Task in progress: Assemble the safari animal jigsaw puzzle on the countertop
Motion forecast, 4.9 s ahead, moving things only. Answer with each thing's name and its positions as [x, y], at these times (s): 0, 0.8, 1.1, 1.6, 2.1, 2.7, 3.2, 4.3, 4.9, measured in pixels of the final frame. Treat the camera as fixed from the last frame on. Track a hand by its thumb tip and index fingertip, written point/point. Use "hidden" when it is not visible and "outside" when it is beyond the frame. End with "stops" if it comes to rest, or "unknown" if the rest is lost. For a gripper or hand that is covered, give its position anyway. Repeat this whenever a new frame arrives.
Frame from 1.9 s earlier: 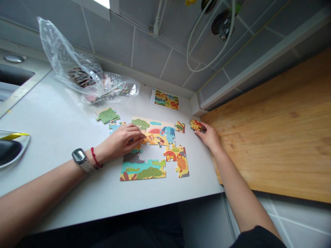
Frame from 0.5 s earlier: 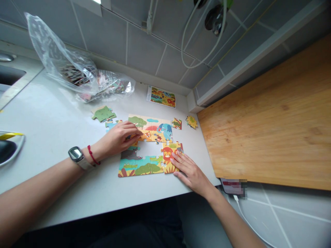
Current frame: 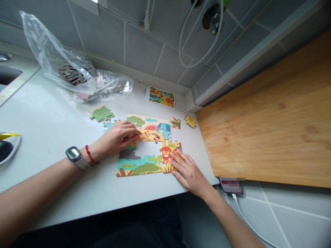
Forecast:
assembled lion puzzle section: [172, 156] [172, 157] [174, 156] [174, 156] [175, 156] [174, 157] [173, 156] [181, 157] [182, 157]
lion face and paws puzzle piece: [168, 165] [168, 165] [170, 165] [170, 164] [171, 164] [170, 164] [168, 164] [178, 164] [178, 164]
right hand: [175, 172]/[168, 160] [172, 172]/[165, 161] [175, 171]/[168, 160] [169, 187]/[170, 161] [177, 168]/[174, 157] [173, 171]/[171, 158] [170, 171]/[168, 159] [185, 170]/[182, 158] [193, 137]/[193, 127]

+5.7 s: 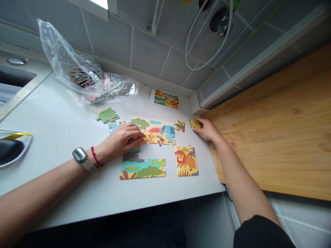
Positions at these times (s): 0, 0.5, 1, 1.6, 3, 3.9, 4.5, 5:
yellow puzzle piece with green foliage: [195, 123] [196, 126] [205, 123] [219, 120] [210, 120] [196, 126] stops
yellow puzzle piece with grass tufts: hidden hidden hidden [202, 123] [189, 137] [176, 151] stops
left hand: [143, 138]/[144, 140] [143, 139]/[146, 139] [173, 127]/[179, 119] [183, 128]/[186, 119] [180, 142]/[188, 129] [170, 158]/[174, 150] [171, 157]/[178, 151] [171, 158]/[176, 153]
right hand: [192, 129]/[193, 119] [186, 130]/[192, 118] [192, 126]/[208, 113] [209, 122]/[217, 117] [207, 122]/[205, 119] [191, 125]/[193, 121] [186, 128]/[186, 122] [185, 131]/[181, 125]

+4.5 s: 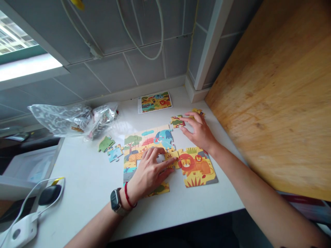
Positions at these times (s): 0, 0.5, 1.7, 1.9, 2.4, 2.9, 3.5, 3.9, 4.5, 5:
right hand: [182, 127]/[179, 120] [178, 132]/[171, 127] [174, 144]/[171, 141] [182, 163]/[175, 151] [181, 161]/[180, 152] [181, 163]/[180, 153] [180, 161]/[179, 154] [181, 155]/[180, 154] [180, 151]/[183, 149] [179, 151]/[182, 149]

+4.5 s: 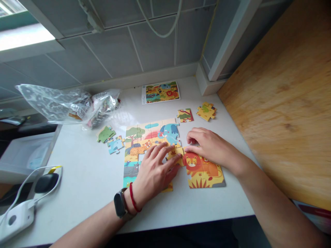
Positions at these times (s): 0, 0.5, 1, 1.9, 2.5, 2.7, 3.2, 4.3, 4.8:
left hand: [176, 164]/[181, 156] [176, 164]/[180, 156] [176, 164]/[180, 156] [177, 170]/[185, 161] [179, 178]/[185, 163] [177, 176]/[185, 163] [177, 171]/[185, 163] [150, 147]/[158, 140] [132, 144]/[139, 141]
right hand: [187, 147]/[190, 146] [185, 148]/[189, 146] [184, 147]/[188, 145] [185, 145]/[190, 146] [187, 146]/[190, 146] [187, 146]/[189, 146] [191, 172]/[185, 150] [208, 164]/[202, 149] [198, 119]/[205, 106]

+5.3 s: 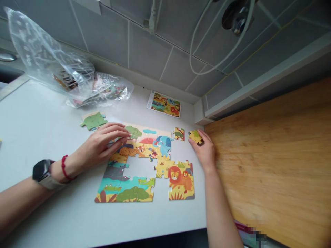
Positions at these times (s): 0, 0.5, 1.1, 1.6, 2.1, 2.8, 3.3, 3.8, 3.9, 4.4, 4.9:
tree branch puzzle piece: [179, 134] [179, 134] [178, 135] [180, 134] [180, 136] [187, 135] [189, 149] [188, 150] [188, 153] stops
left hand: [124, 140]/[131, 139] [122, 142]/[131, 140] [124, 137]/[128, 138] [119, 133]/[125, 137] [127, 141]/[131, 140] [129, 143]/[132, 139] stops
right hand: [190, 138]/[196, 130] [194, 136]/[196, 130] [179, 139]/[179, 131] [180, 139]/[183, 135] [179, 141]/[182, 138] [186, 141]/[189, 140] [191, 155]/[190, 149] [190, 156]/[190, 147] [192, 156]/[190, 147] [196, 158]/[190, 147] [193, 160]/[190, 151]

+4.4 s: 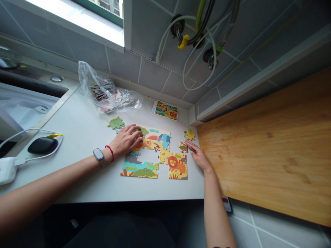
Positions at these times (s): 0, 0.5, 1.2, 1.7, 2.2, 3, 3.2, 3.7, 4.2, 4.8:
right hand: [189, 151]/[184, 143] [187, 152]/[184, 145] [188, 154]/[188, 150] [188, 150]/[185, 146] [186, 151]/[183, 145] [187, 152]/[184, 145] [187, 151]/[184, 144] [188, 153]/[180, 147] [190, 147]/[187, 144] [188, 135]/[192, 130]

